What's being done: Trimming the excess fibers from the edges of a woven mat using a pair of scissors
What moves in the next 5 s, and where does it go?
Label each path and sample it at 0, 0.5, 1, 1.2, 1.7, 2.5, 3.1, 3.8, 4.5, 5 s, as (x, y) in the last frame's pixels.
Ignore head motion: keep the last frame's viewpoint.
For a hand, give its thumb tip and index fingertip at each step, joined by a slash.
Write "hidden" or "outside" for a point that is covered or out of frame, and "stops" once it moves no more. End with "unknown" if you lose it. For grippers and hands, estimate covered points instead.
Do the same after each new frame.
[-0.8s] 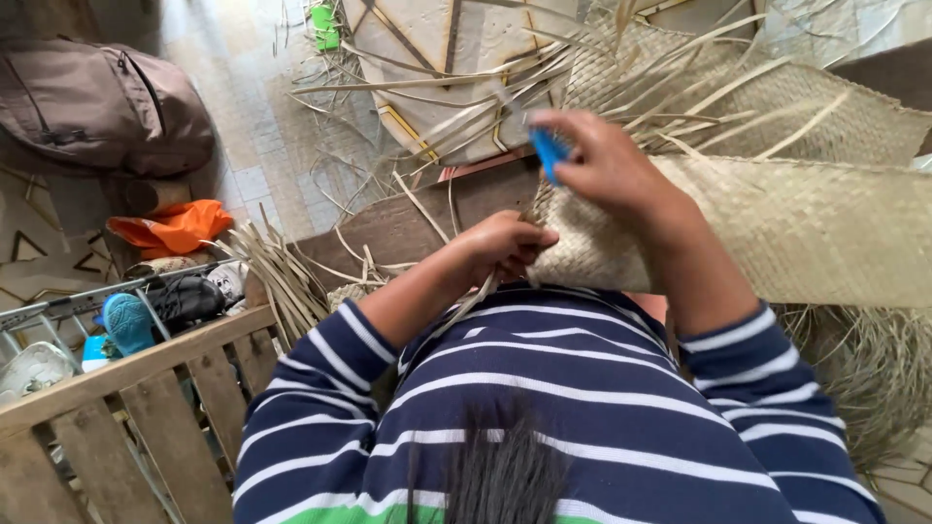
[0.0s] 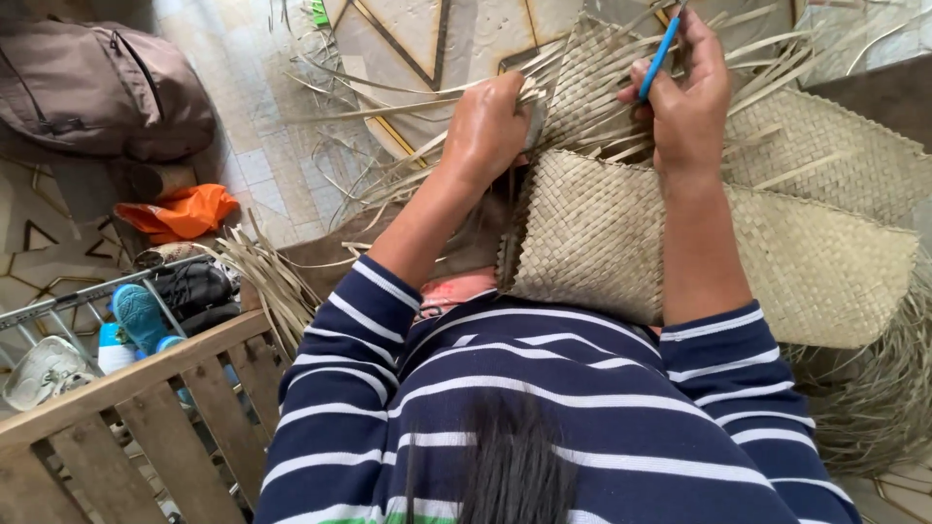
blue-handled scissors: (666, 47) (587, 141) (579, 149) (576, 146) (574, 142) (590, 130) (584, 136) (572, 120) (590, 112) (584, 113)
bunch of trimmed straw fibers: (498, 143) (500, 123) (487, 124) (485, 124) (482, 126) (492, 106) (493, 117) (488, 119) (455, 114) (478, 99)
left hand: (521, 113)/(514, 113) (540, 90)/(538, 93) (530, 78)/(527, 81) (527, 80)/(528, 80) (529, 91)/(532, 95) (535, 68)/(523, 64) (536, 59)/(541, 69) (532, 63)/(532, 75) (521, 72)/(522, 56) (536, 63)/(521, 48)
right hand: (640, 67)/(672, 9) (588, 186)/(592, 89) (600, 188)/(571, 135) (598, 184)/(570, 133) (598, 176)/(568, 129) (615, 166)/(586, 115) (609, 170)/(580, 124) (589, 152)/(567, 106) (608, 146)/(582, 98) (604, 147)/(574, 101)

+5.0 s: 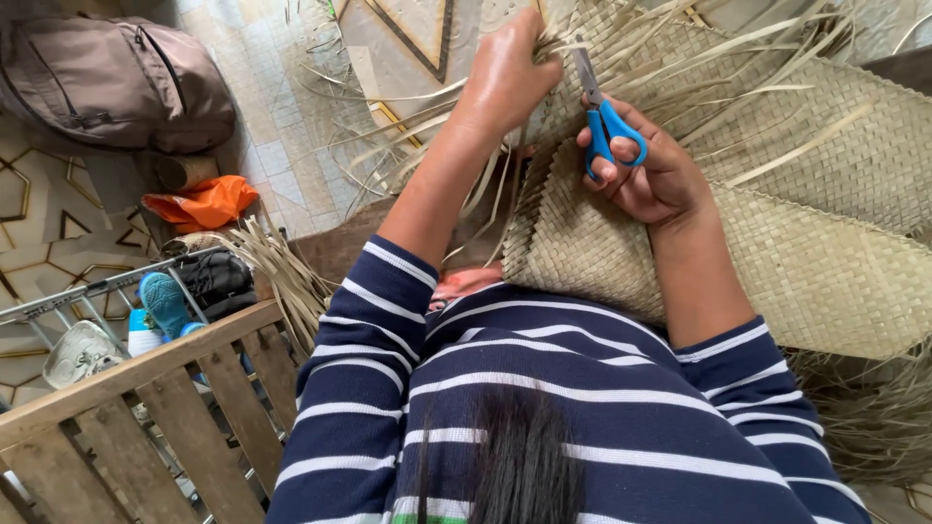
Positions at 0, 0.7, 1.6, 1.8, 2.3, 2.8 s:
bunch of trimmed straw fibers: (492, 96) (498, 105) (483, 113) (474, 113) (469, 89) (479, 100)
left hand: (552, 60)/(537, 45) (549, 57)/(541, 68) (545, 67)/(539, 62) (529, 65)/(520, 63) (526, 68)/(531, 47) (540, 48)/(533, 69)

